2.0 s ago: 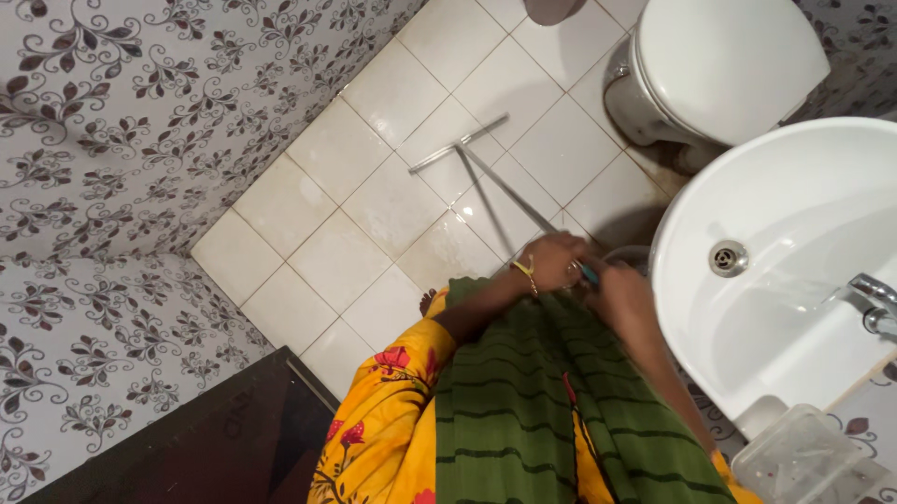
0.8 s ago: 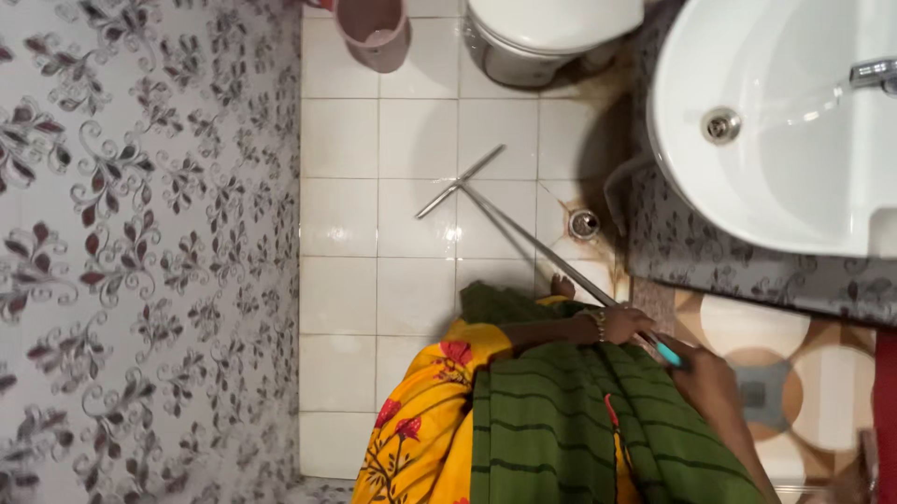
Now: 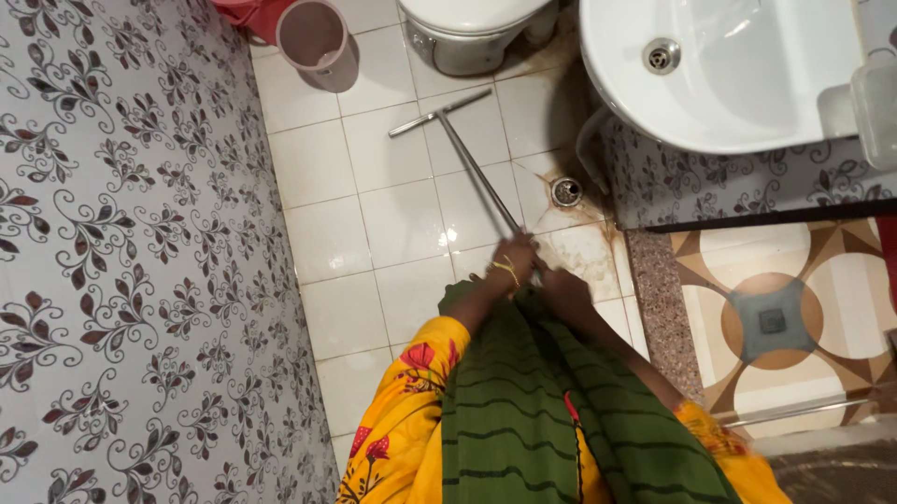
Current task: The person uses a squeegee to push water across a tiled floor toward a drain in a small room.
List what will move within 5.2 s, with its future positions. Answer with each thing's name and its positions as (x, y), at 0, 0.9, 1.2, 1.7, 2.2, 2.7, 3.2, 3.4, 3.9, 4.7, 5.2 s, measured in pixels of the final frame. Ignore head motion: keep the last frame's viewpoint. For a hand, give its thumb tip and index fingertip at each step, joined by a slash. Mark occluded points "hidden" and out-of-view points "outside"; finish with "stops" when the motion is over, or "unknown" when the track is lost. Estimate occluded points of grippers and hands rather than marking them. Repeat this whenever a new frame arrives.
long-handled metal floor squeegee: (481, 176) (459, 146) (489, 187) (467, 137) (486, 207) (434, 137) (504, 221) (479, 196) (458, 166) (447, 137) (499, 216)
left hand: (530, 267)/(535, 248) (499, 242)/(499, 227) (538, 286)/(535, 272) (505, 237)/(507, 217) (551, 305)/(541, 286) (477, 232)/(482, 218) (574, 307)/(581, 294) (537, 276)/(547, 257) (515, 258)/(512, 247) (480, 236)/(488, 224) (552, 305)/(545, 295)
right hand: (535, 297)/(537, 258) (494, 261)/(498, 248) (553, 305)/(550, 284) (495, 256)/(501, 228) (558, 320)/(560, 298) (482, 256)/(479, 228) (589, 322)/(599, 295) (547, 297)/(548, 271) (515, 278)/(511, 245) (484, 263)/(481, 225) (547, 331)/(554, 303)

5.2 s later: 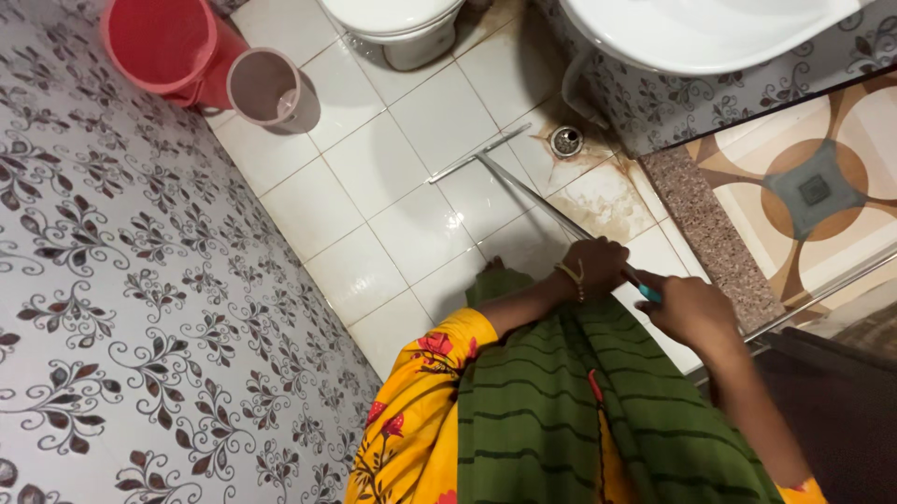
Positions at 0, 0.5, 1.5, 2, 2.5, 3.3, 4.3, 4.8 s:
long-handled metal floor squeegee: (540, 200) (480, 129) (546, 131) (593, 172) (563, 150) (624, 196) (612, 200) (586, 179)
left hand: (625, 271)/(612, 262) (538, 216)/(537, 197) (621, 206)/(613, 193) (666, 233)/(658, 224) (623, 229)/(614, 188) (698, 217)/(693, 209) (694, 270)/(700, 262) (686, 266)/(688, 263)
right hand: (637, 304)/(632, 272) (558, 250)/(540, 215) (640, 233)/(633, 201) (714, 264)/(695, 228) (644, 251)/(639, 215) (678, 242)/(671, 228) (726, 297)/(696, 273) (678, 269)/(667, 253)

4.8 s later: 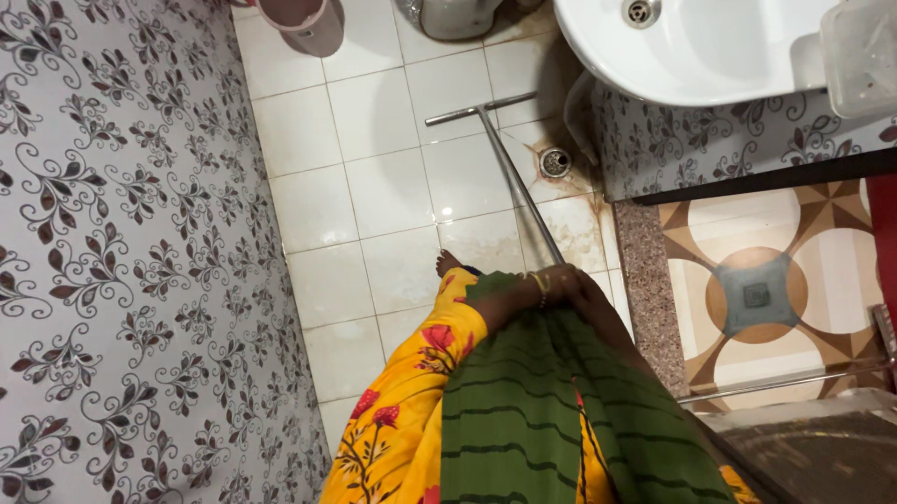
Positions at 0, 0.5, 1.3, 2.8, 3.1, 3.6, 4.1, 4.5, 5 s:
long-handled metal floor squeegee: (519, 182) (485, 129) (448, 125) (485, 141) (478, 121) (478, 140) (492, 156) (470, 132) (487, 159)
left hand: (583, 295)/(587, 294) (533, 232)/(541, 219) (500, 222)/(507, 202) (536, 237)/(544, 214) (526, 225)/(531, 206) (524, 237)/(528, 219) (554, 252)/(557, 236) (521, 225)/(523, 214) (543, 252)/(546, 240)
right hand: (562, 284)/(561, 270) (525, 236)/(507, 204) (488, 229)/(468, 202) (513, 222)/(507, 199) (499, 208)/(497, 190) (492, 216)/(493, 200) (533, 230)/(538, 213) (495, 206)/(498, 189) (520, 227)/(524, 214)

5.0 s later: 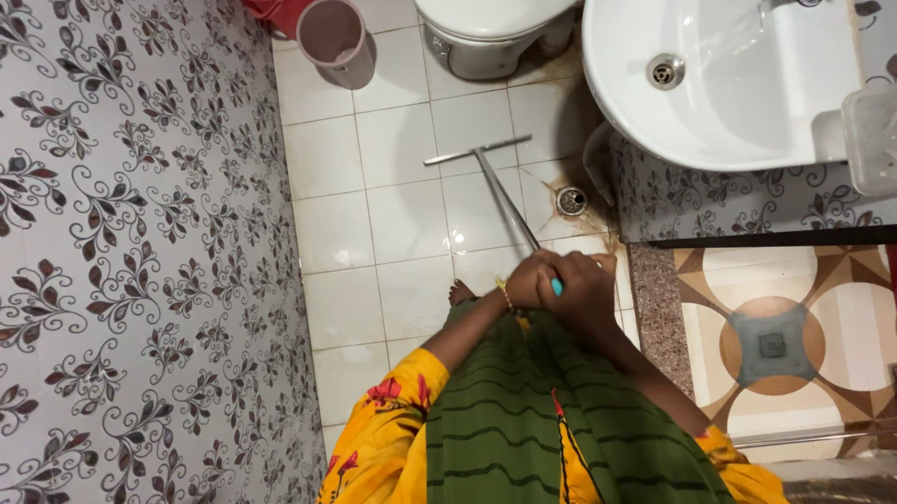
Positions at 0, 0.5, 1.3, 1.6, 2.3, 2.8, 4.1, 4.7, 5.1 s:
long-handled metal floor squeegee: (509, 202) (481, 163) (479, 158) (476, 191) (467, 161) (463, 156) (477, 196) (473, 161) (472, 169)
left hand: (560, 293)/(562, 281) (529, 259)/(536, 243) (521, 267)/(528, 254) (524, 293)/(532, 280) (513, 272)/(522, 258) (500, 269)/(512, 253) (535, 279)/(548, 267) (517, 266)/(525, 256) (515, 267)/(521, 256)
right hand: (541, 274)/(545, 261) (504, 243)/(509, 236) (500, 244)/(506, 234) (507, 259)/(516, 252) (491, 244)/(500, 235) (479, 247)/(489, 231) (506, 248)/(514, 239) (494, 240)/(502, 230) (487, 242)/(493, 230)

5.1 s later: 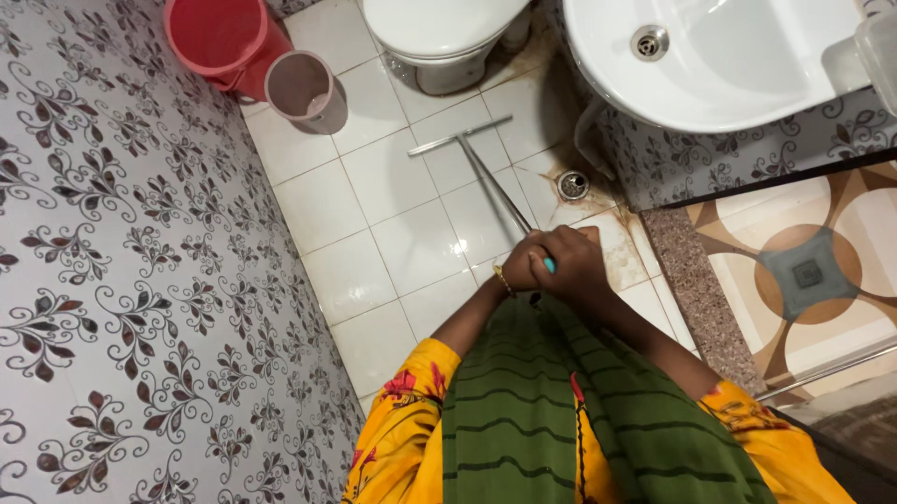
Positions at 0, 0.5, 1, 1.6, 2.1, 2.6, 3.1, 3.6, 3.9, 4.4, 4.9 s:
long-handled metal floor squeegee: (496, 185) (508, 190) (481, 154) (488, 165) (516, 197) (487, 150) (503, 192) (491, 173) (508, 213) (507, 211) (519, 237)
left hand: (559, 271)/(562, 259) (578, 274)/(584, 260) (548, 246)/(553, 228) (554, 253)/(559, 237) (589, 277)/(595, 261) (549, 243)/(554, 219) (571, 262)/(578, 247) (566, 264)/(570, 243) (588, 285)/(595, 264) (577, 282)/(582, 259) (584, 324)/(594, 312)
right hand: (533, 257)/(536, 242) (549, 270)/(557, 239) (519, 238)/(524, 223) (524, 243)/(528, 229) (566, 256)/(575, 245) (513, 233)/(522, 219) (536, 250)/(546, 237) (532, 247)/(547, 234) (549, 260)/(567, 258) (546, 285)/(555, 267) (579, 350)/(574, 320)

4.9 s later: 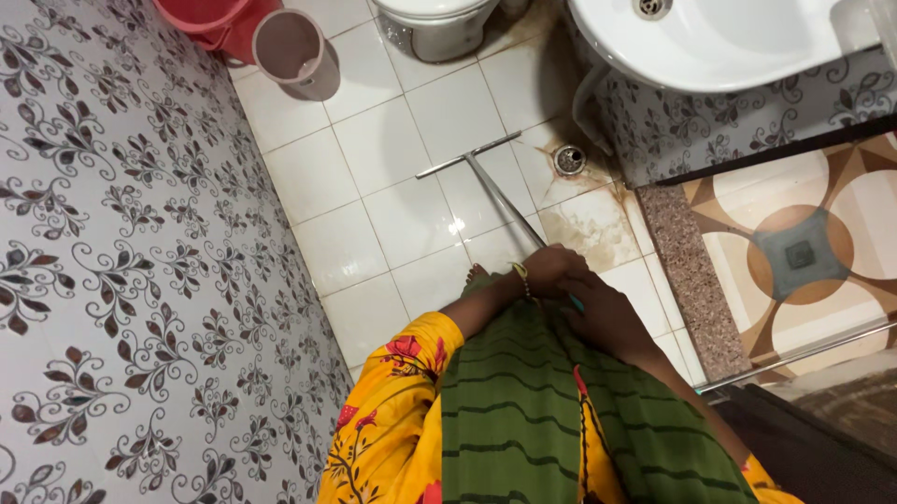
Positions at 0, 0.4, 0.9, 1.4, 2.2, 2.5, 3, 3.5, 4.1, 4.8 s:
long-handled metal floor squeegee: (507, 204) (512, 216) (583, 311) (539, 259) (540, 268) (546, 288) (542, 278) (568, 313) (526, 228) (516, 209)
left hand: (573, 293)/(582, 281) (575, 289)/(578, 274) (650, 399)/(657, 389) (582, 346)/(594, 322) (591, 356)/(591, 327) (612, 387)/(603, 353) (602, 372)/(598, 336) (641, 426)/(636, 393) (587, 338)/(583, 299) (583, 315)/(585, 286)
right hand: (566, 313)/(561, 285) (568, 312)/(567, 282) (665, 433)/(662, 400) (609, 381)/(603, 351) (609, 385)/(598, 365) (626, 410)/(613, 379) (611, 391)/(601, 369) (653, 443)/(639, 402) (589, 348)/(590, 322) (593, 330)/(585, 298)

